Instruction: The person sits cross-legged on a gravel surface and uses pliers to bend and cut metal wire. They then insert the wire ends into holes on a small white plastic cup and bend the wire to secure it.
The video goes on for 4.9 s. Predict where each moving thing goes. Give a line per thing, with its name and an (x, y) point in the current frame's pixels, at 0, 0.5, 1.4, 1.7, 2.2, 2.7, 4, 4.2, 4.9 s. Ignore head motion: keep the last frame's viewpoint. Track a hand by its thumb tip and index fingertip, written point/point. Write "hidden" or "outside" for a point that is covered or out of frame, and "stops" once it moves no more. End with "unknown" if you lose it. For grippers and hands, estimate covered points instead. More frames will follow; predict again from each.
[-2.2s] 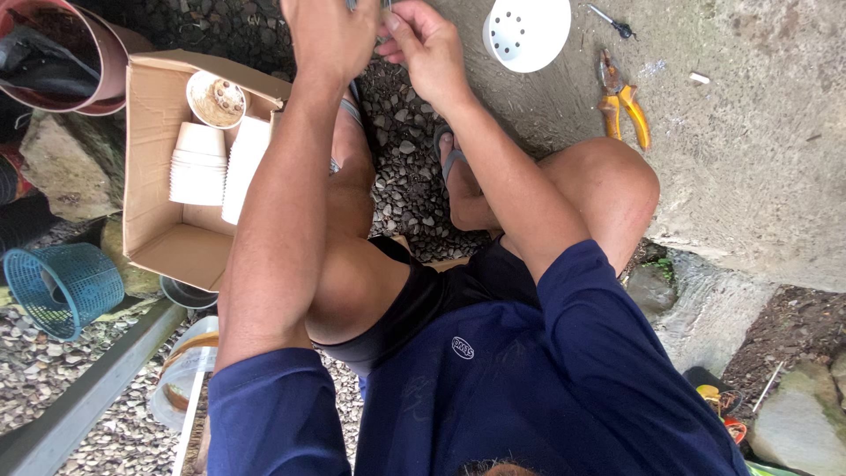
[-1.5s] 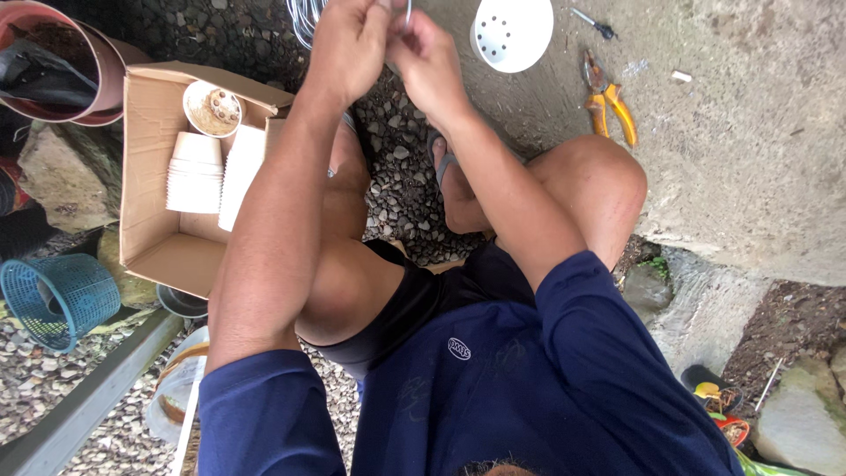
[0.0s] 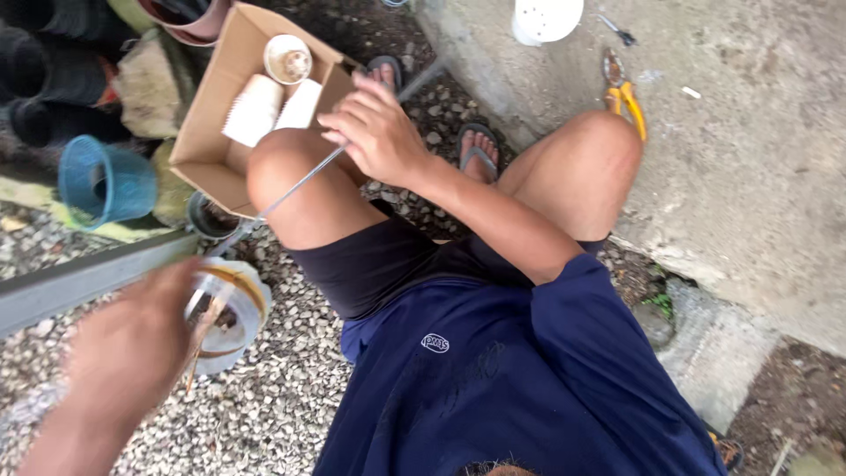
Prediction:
three-pronged metal wire hanger: (301, 182) (286, 156) outside outside outside (399, 7) outside outside (391, 7)
left hand: (194, 306)/(192, 267) (96, 177)/(77, 150) outside outside outside outside outside outside outside
right hand: (329, 138)/(324, 114) (403, 200)/(397, 194) (429, 100)/(430, 80) (417, 110)/(416, 97) (446, 67)/(454, 29) (401, 92)/(410, 82) (409, 73)/(417, 51) (406, 82)/(416, 58) (400, 71)/(412, 64)

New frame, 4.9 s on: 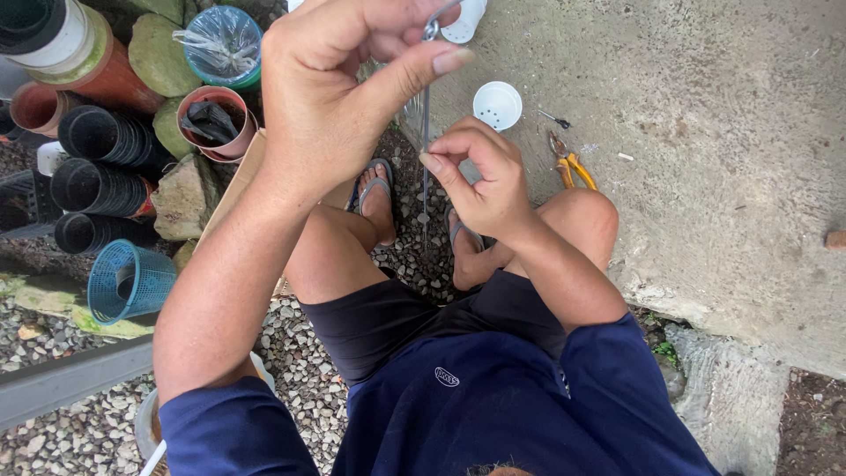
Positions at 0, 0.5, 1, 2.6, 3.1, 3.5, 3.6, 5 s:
three-pronged metal wire hanger: (426, 119) (420, 98) (420, 86) (432, 114) (482, 117) (514, 101) (514, 107) hidden
left hand: (449, 57)/(435, 21) (426, 28)/(418, 11) (405, 28)/(425, 6) (396, 7)/(385, 42) unknown
right hand: (428, 157)/(437, 151) (436, 147)/(446, 145) (445, 136)/(455, 127) (444, 216)/(437, 208) (489, 244)/(486, 235) (538, 154)/(538, 152) (508, 180)/(506, 170) (564, 206)/(569, 185)

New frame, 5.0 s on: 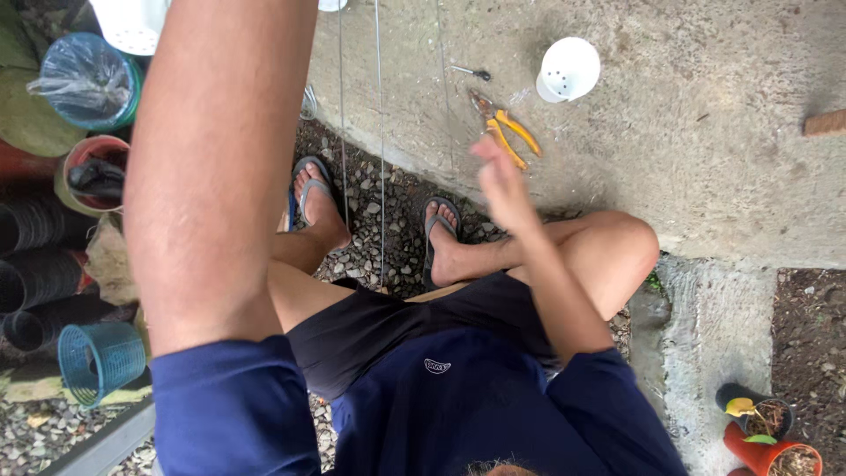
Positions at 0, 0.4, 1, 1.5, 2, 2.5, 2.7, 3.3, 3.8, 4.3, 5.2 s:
three-pronged metal wire hanger: hidden hidden (443, 54) (400, 92) (401, 159) (410, 189) (420, 194) stops
yellow-handled pliers: (497, 120) (497, 120) (497, 120) (497, 120) (503, 154) (509, 191) (512, 208) (464, 248) stops
right hand: (483, 165)/(485, 145) (443, 175)/(480, 155) (458, 154)/(445, 152) (454, 180)/(458, 174) unknown

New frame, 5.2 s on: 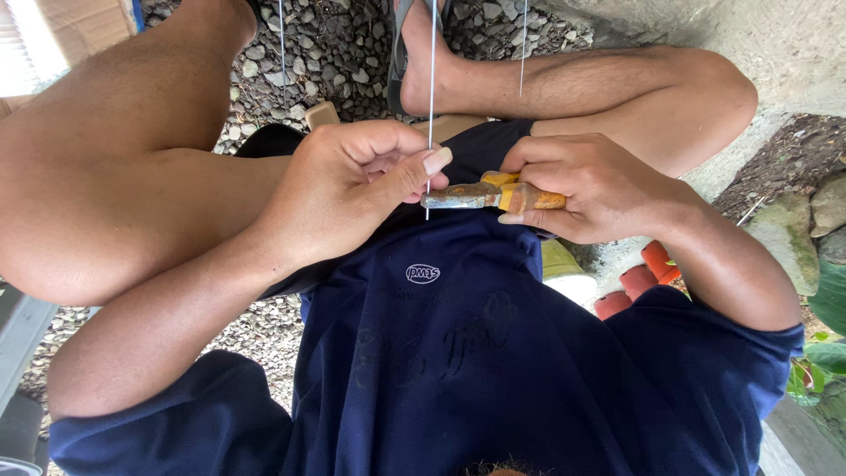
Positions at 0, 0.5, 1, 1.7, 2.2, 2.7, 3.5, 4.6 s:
three-pronged metal wire hanger: (432, 86) (432, 86) (440, 80) (435, 82) (428, 68) (388, 1) outside outside
yellow-handled pliers: (502, 196) (504, 194) (501, 186) (514, 172) (558, 110) outside outside outside
left hand: (434, 161)/(445, 163) (433, 159)/(444, 164) (443, 153)/(447, 161) (444, 158)/(446, 166) (428, 146)/(438, 160) (423, 132)/(428, 108) outside outside
right hand: (506, 227)/(529, 203) (503, 220)/(524, 192) (512, 186)/(513, 153) (528, 133)/(546, 114) (578, 113)/(575, 59) outside (630, 84)/(603, 62) outside

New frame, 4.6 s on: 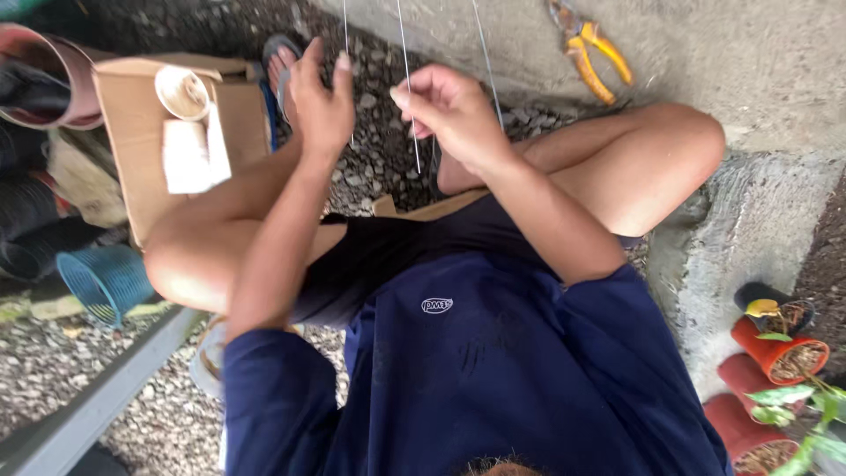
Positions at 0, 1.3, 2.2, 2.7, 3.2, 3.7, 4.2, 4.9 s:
three-pronged metal wire hanger: (404, 59) (370, 113) (369, 114) (373, 114) (372, 114) (373, 114) (371, 113) (377, 109)
yellow-handled pliers: (582, 40) (563, 71) (415, 177) (416, 178) (414, 174) (416, 172) (426, 177) (416, 160)
left hand: (354, 71)/(344, 55) (374, 153)/(384, 162) (373, 151)/(383, 160) (377, 154)/(386, 163) (378, 155)/(383, 167) (378, 156)/(383, 166) (375, 147)/(384, 164) (385, 160)/(388, 173)
right hand: (401, 98)/(402, 99) (568, 113)/(584, 105) (452, 216)/(461, 198) (453, 213)/(459, 193) (450, 212)/(459, 192) (450, 210)/(460, 190) (458, 219)/(467, 175) (450, 169)/(456, 131)

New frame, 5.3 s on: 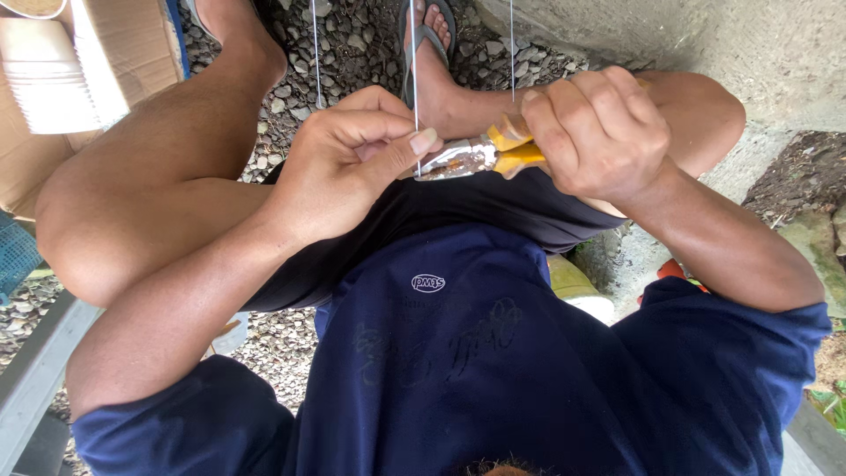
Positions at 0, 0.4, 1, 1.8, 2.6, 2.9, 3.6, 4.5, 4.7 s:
three-pronged metal wire hanger: (414, 66) (404, 54) (360, 32) outside outside outside (428, 29) (414, 41) (418, 51)
yellow-handled pliers: (497, 151) (514, 128) (621, 1) outside outside outside outside (520, 120) (502, 146)
left hand: (425, 143)/(430, 150) (409, 119)/(423, 132) (396, 75)/(396, 43) (298, 36)/outside outside (462, 42)/(464, 43) (436, 90)/(448, 88) (424, 93)/(420, 101) (425, 92)/(426, 100)
right hand: (530, 107)/(528, 83) (536, 127)/(514, 66) (598, 29)/outside (562, 89)/(540, 83) (477, 87)/(467, 84) (448, 107)/(441, 78) outside (514, 153)/(514, 135) (510, 178)/(508, 152)

